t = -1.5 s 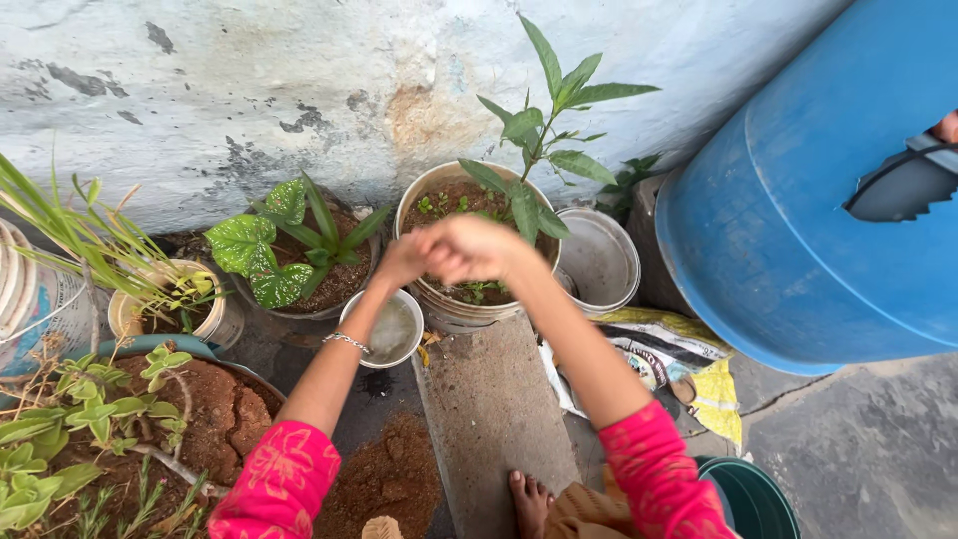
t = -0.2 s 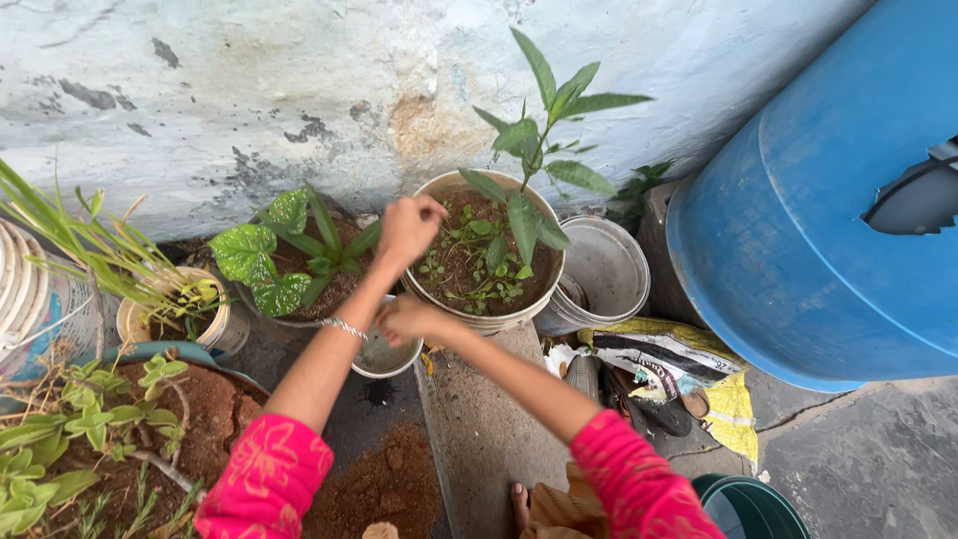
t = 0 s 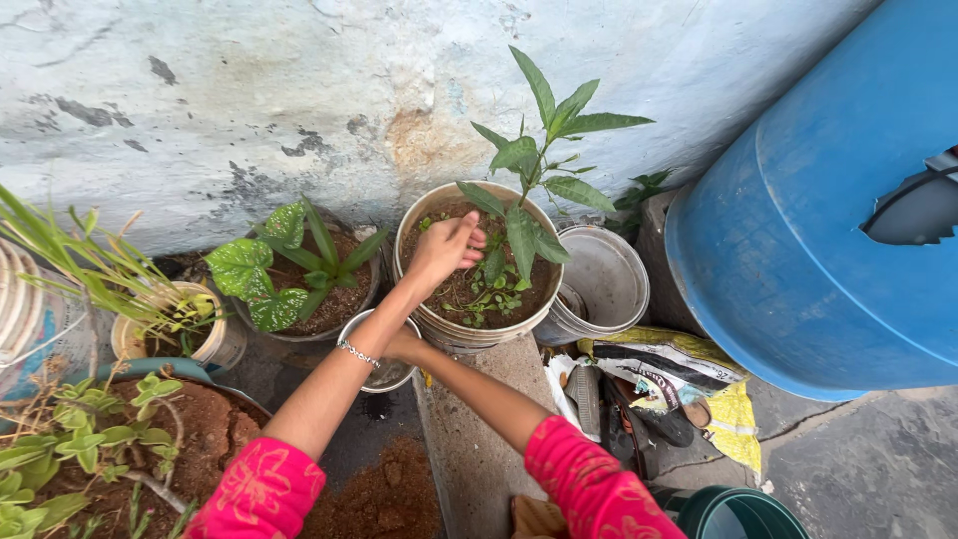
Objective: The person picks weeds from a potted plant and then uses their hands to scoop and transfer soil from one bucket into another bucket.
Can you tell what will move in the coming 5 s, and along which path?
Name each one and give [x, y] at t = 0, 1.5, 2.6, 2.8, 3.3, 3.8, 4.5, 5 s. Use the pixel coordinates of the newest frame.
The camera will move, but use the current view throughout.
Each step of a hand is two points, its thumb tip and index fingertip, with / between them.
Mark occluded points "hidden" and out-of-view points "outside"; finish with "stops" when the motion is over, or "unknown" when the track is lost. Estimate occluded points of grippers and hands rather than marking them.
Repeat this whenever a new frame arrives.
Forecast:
tall green plant with long leaves: [539, 165] [560, 145] [507, 162] [540, 165] [554, 166] [501, 190] [548, 153] [546, 150]
left hand: [476, 214]/[483, 236] [509, 191]/[513, 205] [455, 167]/[452, 155] [492, 187]/[482, 182] [510, 215]/[461, 202] [483, 218]/[481, 215] [486, 190]/[488, 198] [478, 183]/[483, 174]
right hand: [358, 348]/[368, 348] [512, 141]/[520, 149] [429, 290]/[422, 296] [374, 327]/[374, 328] [349, 348]/[349, 353] [417, 332]/[427, 330] [491, 133]/[486, 135] [484, 131]/[478, 138]

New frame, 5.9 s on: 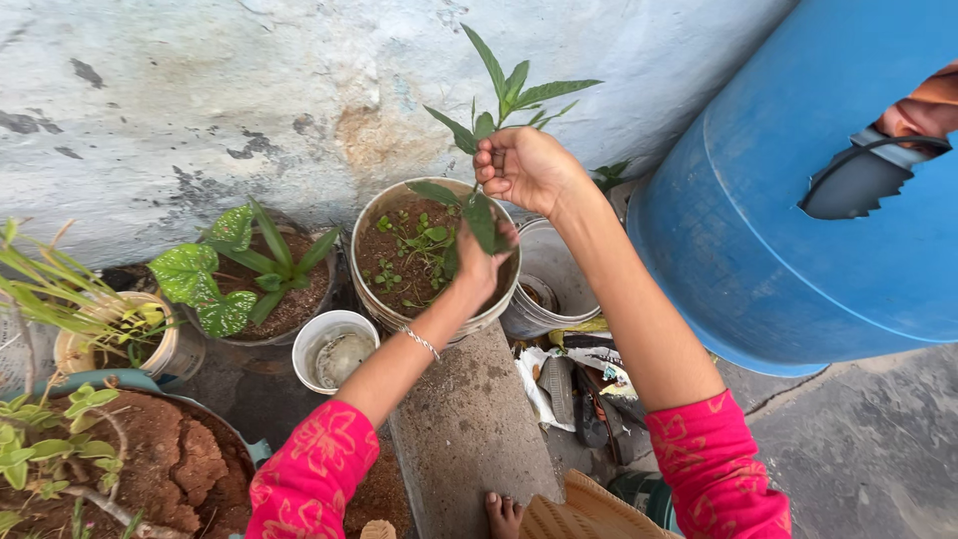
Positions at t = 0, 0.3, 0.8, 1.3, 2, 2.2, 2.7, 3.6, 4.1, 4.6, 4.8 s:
tall green plant with long leaves: [494, 142] [460, 148] [467, 147] [471, 156] [493, 164] [493, 164] [493, 164] [516, 173] [499, 171] [505, 167] [511, 172]
left hand: [488, 219]/[493, 220] [468, 211]/[477, 218] [477, 213]/[483, 217] [431, 202]/[435, 199] [361, 232]/[363, 232] [363, 236]/[366, 236] [374, 225]/[383, 224] [488, 171]/[487, 163] [458, 134]/[467, 157] [513, 106]/[506, 93] [542, 129]/[528, 110]
right hand: [490, 145]/[489, 148] [477, 157]/[479, 168] [461, 181]/[458, 198] [433, 239]/[437, 242] [342, 371]/[343, 369] [353, 361]/[355, 359] [332, 351]/[345, 347] [465, 39]/[475, 46] [446, 44]/[450, 52] unknown

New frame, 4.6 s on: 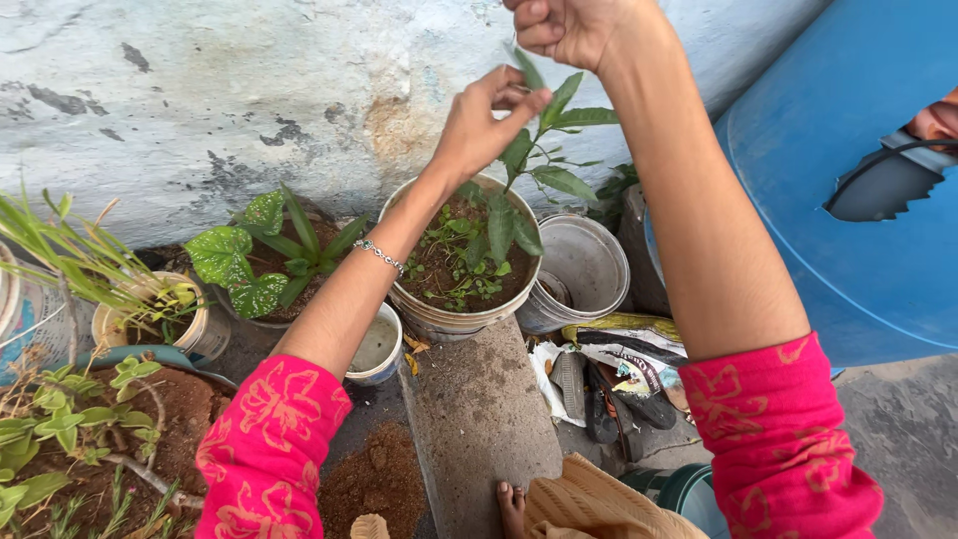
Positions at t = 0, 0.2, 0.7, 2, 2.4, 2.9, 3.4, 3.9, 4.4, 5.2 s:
tall green plant with long leaves: [528, 157] [534, 162] [529, 162] [507, 135] [507, 135] [507, 135] [507, 135] [476, 125] [480, 131] [486, 139]
left hand: [540, 96]/[533, 83] [568, 121]/[554, 101] [533, 96]/[532, 105] [416, 181]/[425, 181] [474, 199]/[483, 201] [441, 150]/[451, 143] [533, 222]/[541, 200] [514, 148]/[521, 142] [501, 153]/[515, 158] [514, 171]/[521, 168]

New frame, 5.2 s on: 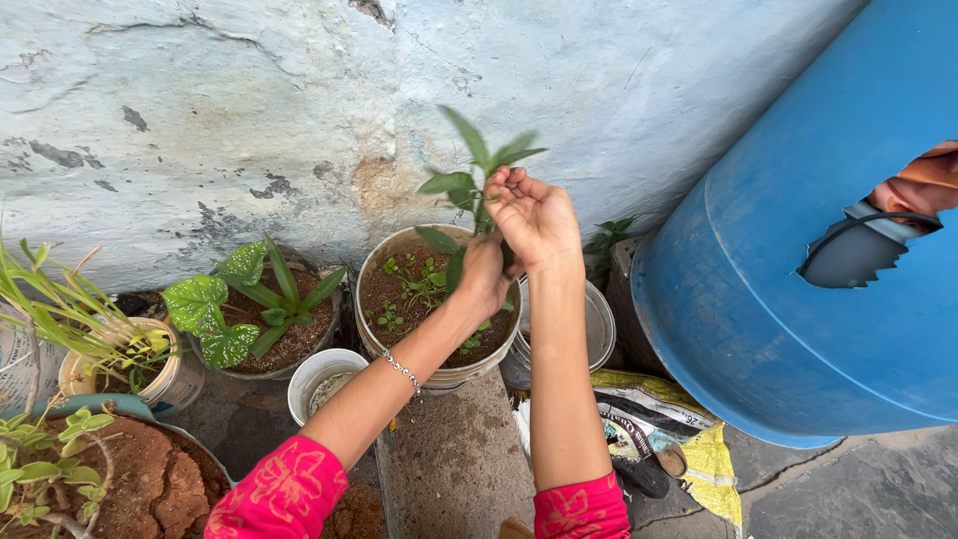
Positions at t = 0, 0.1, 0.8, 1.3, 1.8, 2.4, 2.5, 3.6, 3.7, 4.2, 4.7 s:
tall green plant with long leaves: [477, 202] [479, 201] [484, 202] [459, 200] [491, 212] [471, 242] [464, 244] [457, 220] [458, 228] [441, 231] [450, 226]
left hand: [501, 235]/[508, 232] [493, 224]/[507, 235] [517, 221]/[522, 225] [511, 235]/[509, 242] [436, 272]/[450, 270] [394, 296]/[404, 293] [395, 296]/[404, 294] [433, 269]/[438, 265] [439, 266]/[444, 261] [454, 262]/[448, 258] [451, 260]/[449, 257]
right hand: [520, 181]/[520, 173] [521, 182]/[520, 175] [558, 173]/[519, 181] [575, 186]/[544, 191] [534, 238]/[520, 235] [476, 273]/[475, 270] [477, 265]/[476, 264] [473, 263]/[469, 261] [474, 259]/[470, 260] [465, 264]/[467, 259] [465, 263]/[466, 262]

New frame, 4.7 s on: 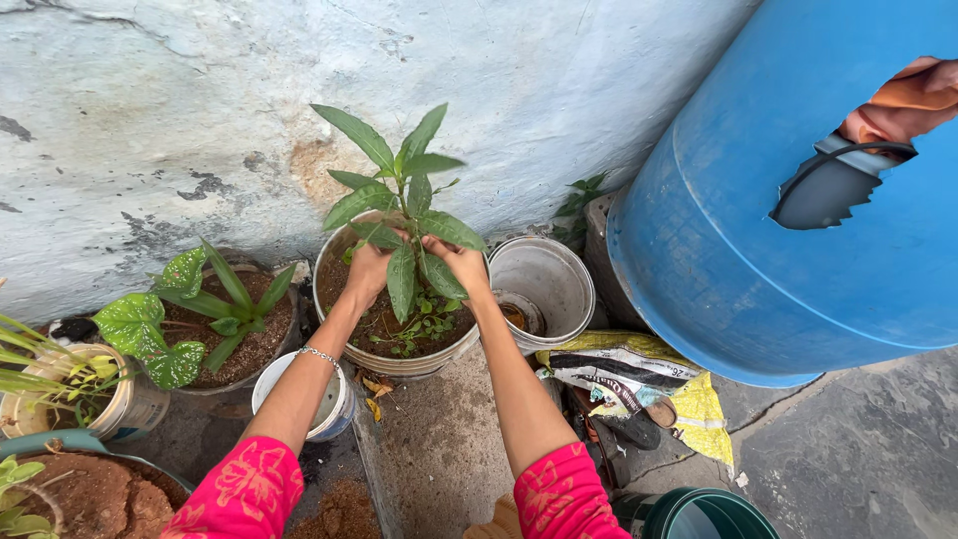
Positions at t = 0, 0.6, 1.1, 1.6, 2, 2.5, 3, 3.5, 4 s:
tall green plant with long leaves: [406, 207] [396, 202] [407, 199] [399, 201] [410, 204] [407, 202] [408, 203] [409, 206] [423, 216]

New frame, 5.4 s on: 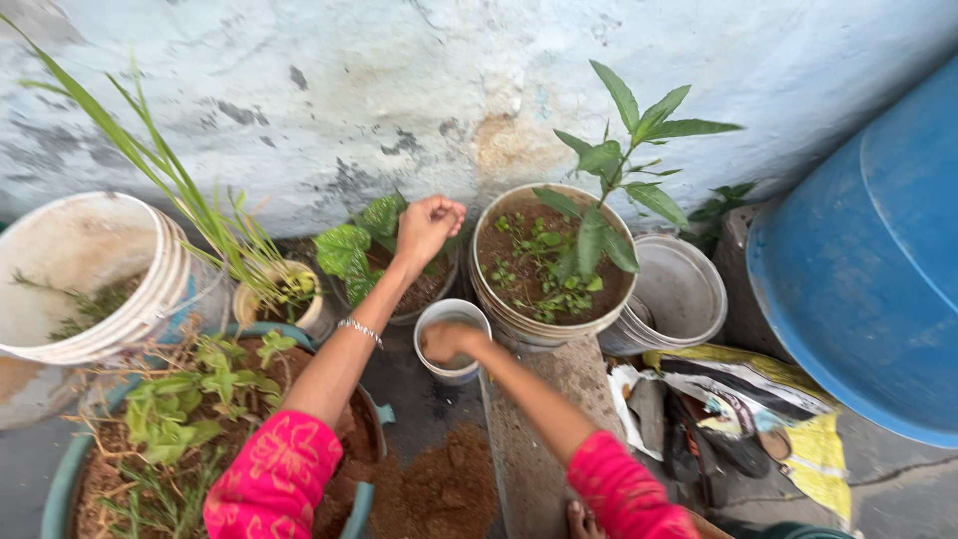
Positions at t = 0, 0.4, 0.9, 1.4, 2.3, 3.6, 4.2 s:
left hand: [456, 211]/[462, 212] [444, 211]/[451, 210] [477, 149]/[481, 154] [657, 122]/[636, 83] [660, 115]/[627, 131] [652, 119]/[638, 115] [606, 92]/[600, 64]
right hand: [432, 351]/[431, 355] [434, 353]/[436, 360] [492, 228]/[513, 218] [691, 19]/[713, 15] [694, 24]/[710, 23] [655, 23]/[649, 52] [608, 31]/[610, 27]

